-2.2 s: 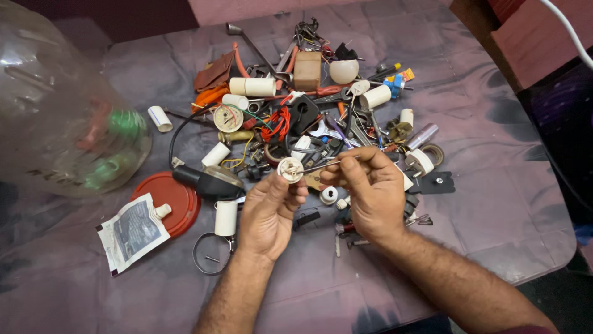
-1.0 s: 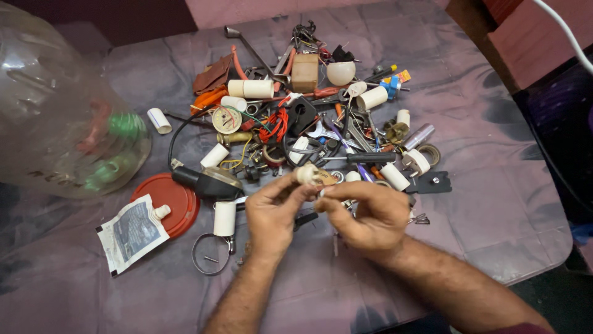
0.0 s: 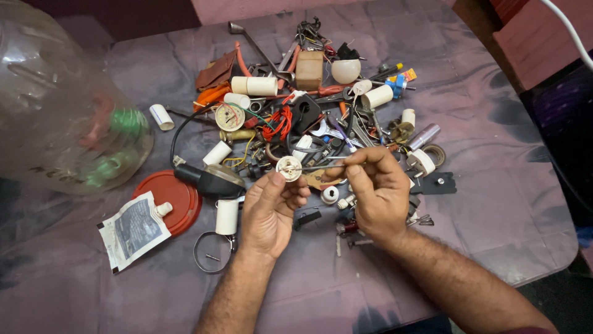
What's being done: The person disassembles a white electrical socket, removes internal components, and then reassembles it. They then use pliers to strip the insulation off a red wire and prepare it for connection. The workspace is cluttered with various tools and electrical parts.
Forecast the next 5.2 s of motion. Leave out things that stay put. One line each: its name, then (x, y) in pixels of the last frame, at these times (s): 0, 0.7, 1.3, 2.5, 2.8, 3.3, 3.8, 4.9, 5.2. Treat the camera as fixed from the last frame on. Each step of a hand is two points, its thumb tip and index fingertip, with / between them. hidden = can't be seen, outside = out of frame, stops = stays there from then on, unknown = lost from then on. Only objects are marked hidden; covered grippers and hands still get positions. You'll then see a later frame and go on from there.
round white socket insert: (289, 169) (283, 164) (274, 162) (303, 172) (289, 169) (295, 172) (294, 172) (290, 168) (282, 166)
thin metal rod tool: (322, 167) (316, 174) (304, 180) (309, 200) (328, 162) (324, 165) (322, 168) (318, 169) (310, 177)
left hand: (275, 176)/(292, 173) (277, 173)/(284, 168) (274, 174)/(272, 167) (306, 186)/(301, 171) (278, 178)/(291, 174) (284, 180)/(298, 178) (284, 180)/(297, 174) (279, 178)/(291, 169) (271, 175)/(284, 168)
right hand: (353, 167)/(351, 163) (342, 184)/(344, 178) (325, 195)/(329, 183) (310, 232)/(314, 223) (365, 153)/(358, 150) (356, 156)/(347, 153) (353, 161)/(345, 158) (346, 167)/(339, 163) (334, 187)/(337, 178)

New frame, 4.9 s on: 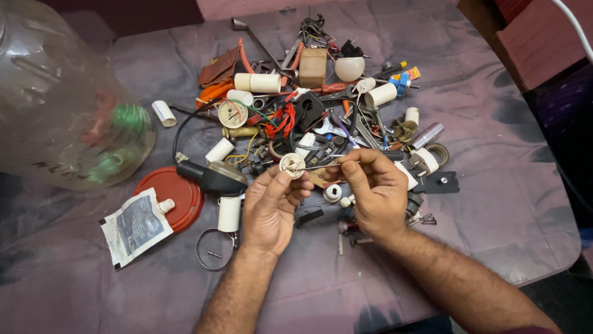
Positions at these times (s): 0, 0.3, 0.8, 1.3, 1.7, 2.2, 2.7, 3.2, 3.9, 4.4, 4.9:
round white socket insert: (293, 166) (285, 163) (282, 162) (284, 161) (296, 165) (303, 169) (304, 172) (318, 177) (318, 180) (327, 185) (325, 183)
thin metal rod tool: (321, 167) (313, 174) (312, 173) (300, 194) (299, 196) (304, 200) (308, 199) hidden hidden (339, 175) (336, 167)
left hand: (282, 175)/(293, 167) (274, 172)/(287, 165) (272, 172)/(284, 165) (278, 171)/(283, 163) (291, 174)/(294, 164) (302, 181)/(299, 166) (306, 185)/(307, 172) (322, 191)/(316, 171) (319, 190)/(318, 177) (327, 194)/(326, 185) (319, 190)/(322, 179)
right hand: (349, 165)/(343, 161) (337, 185)/(340, 176) (338, 183)/(339, 174) (302, 224)/(310, 212) (288, 233)/(294, 218) (290, 236)/(297, 219) (296, 235)/(305, 216) (330, 191)/(340, 180) (334, 173)/(336, 170) (341, 150)/(345, 154) (358, 149)/(358, 143)

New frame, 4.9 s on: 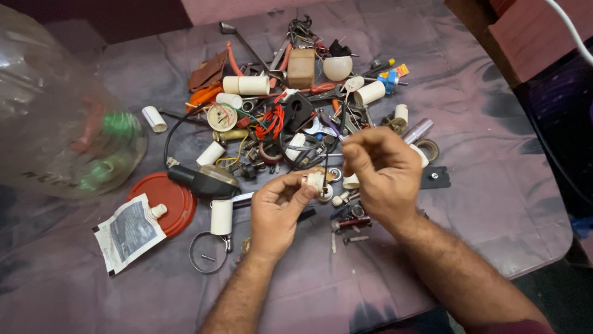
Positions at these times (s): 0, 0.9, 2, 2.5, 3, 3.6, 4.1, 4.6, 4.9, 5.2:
round white socket insert: (317, 183) (283, 172) (265, 168) (267, 169) (267, 169) (271, 170) (273, 175) (274, 173) (274, 175) (267, 170)
thin metal rod tool: (326, 167) (318, 146) (284, 183) (285, 189) (281, 191) (283, 197) (284, 199) (285, 198) (284, 200) hidden
left hand: (311, 190)/(314, 179) (271, 179)/(283, 172) (261, 179)/(265, 165) (268, 178)/(265, 160) (267, 177)/(267, 160) (276, 180)/(270, 162) (278, 185)/(272, 164) (277, 183)/(273, 167) (277, 185)/(274, 170) (264, 176)/(266, 167)
right hand: (347, 148)/(347, 142) (346, 148)/(343, 144) (304, 196)/(299, 184) (295, 211)/(295, 199) (290, 219)/(290, 204) (289, 227)/(290, 211) (287, 226)/(291, 211) (289, 223)/(296, 218) (285, 226)/(295, 223) (278, 225)/(284, 219)

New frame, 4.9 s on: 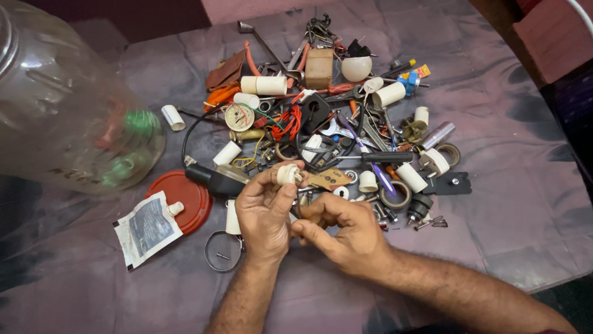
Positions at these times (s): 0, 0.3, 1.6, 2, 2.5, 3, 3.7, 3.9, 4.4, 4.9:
round white socket insert: (289, 175) (282, 170) (314, 179) (315, 181) (307, 174) (298, 171) (297, 172) (294, 171) (298, 172) (299, 173)
left hand: (292, 185)/(289, 171) (278, 176)/(281, 167) (304, 180)/(302, 172) (316, 197)/(314, 169) (308, 186)/(302, 166) (301, 183)/(297, 158) (300, 179)/(291, 158) (301, 179)/(289, 157) (305, 182)/(294, 158) (304, 183)/(293, 165)
right hand: (299, 227)/(309, 224) (292, 226)/(298, 220) (323, 190)/(326, 165) (332, 174)/(317, 192) (335, 178)/(331, 148) (341, 182)/(332, 173) (321, 194)/(304, 172) (319, 192)/(301, 169) (321, 188)/(305, 168) (326, 189)/(309, 171)

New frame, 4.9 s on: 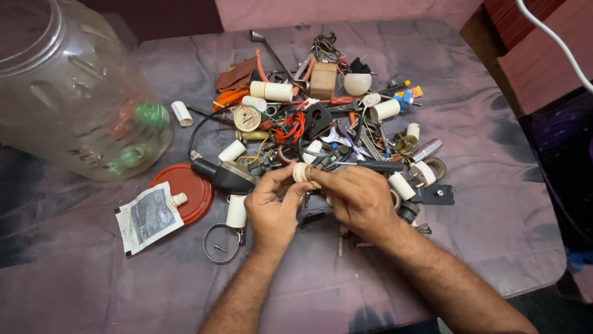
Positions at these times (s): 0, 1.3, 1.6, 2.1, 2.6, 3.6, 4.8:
round white socket insert: (302, 173) (292, 167) (311, 178) (293, 166) (320, 170) (317, 242) (317, 241)
left hand: (306, 183)/(296, 166) (298, 179)/(285, 151) (312, 190)/(308, 166) (296, 176)/(293, 154) (306, 220)/(288, 170) (257, 264)/(264, 243) (270, 248)/(257, 230)
right hand: (327, 189)/(314, 170) (325, 185)/(326, 155) (321, 189)/(318, 169) (319, 194)/(329, 158) (330, 191)/(329, 158) (325, 262)/(321, 240) (366, 188)/(354, 174)

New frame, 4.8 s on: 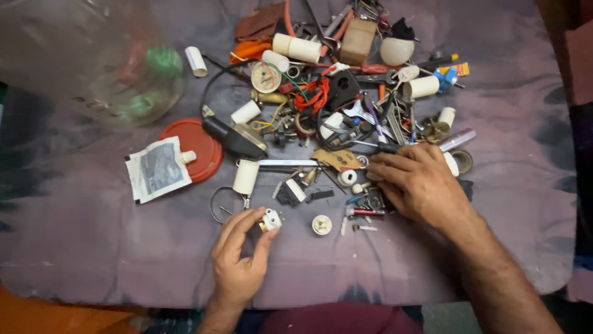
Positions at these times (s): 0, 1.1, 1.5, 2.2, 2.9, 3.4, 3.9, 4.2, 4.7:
white socket core with brass contact: (271, 220) (308, 235) (302, 234) (302, 237) (297, 232) (270, 201) (275, 173) (257, 153) (269, 110)
white plastic socket cap: hidden (337, 236) (338, 239) (341, 243) (338, 245) (354, 211) (370, 177) stops
red wire bundle with white connector: (313, 96) (313, 96) (313, 96) (313, 96) (313, 96) (313, 96) (308, 90) (310, 80) (338, 121)
left hand: (270, 231)/(260, 212) (299, 244)/(295, 224) (293, 240)/(299, 219) (295, 246)/(294, 234) (295, 246)/(286, 230) (271, 206)/(266, 182) (274, 180)/(277, 157) (253, 159)/(257, 136) (275, 119)/(266, 88)
right hand: (380, 184)/(370, 168) (332, 233)/(312, 224) (317, 236)/(309, 232) (315, 240)/(314, 240) (312, 240)/(314, 234) (353, 180)/(359, 158) (329, 79)/(328, 66) (333, 62)/(334, 45) (346, 102)/(363, 71)

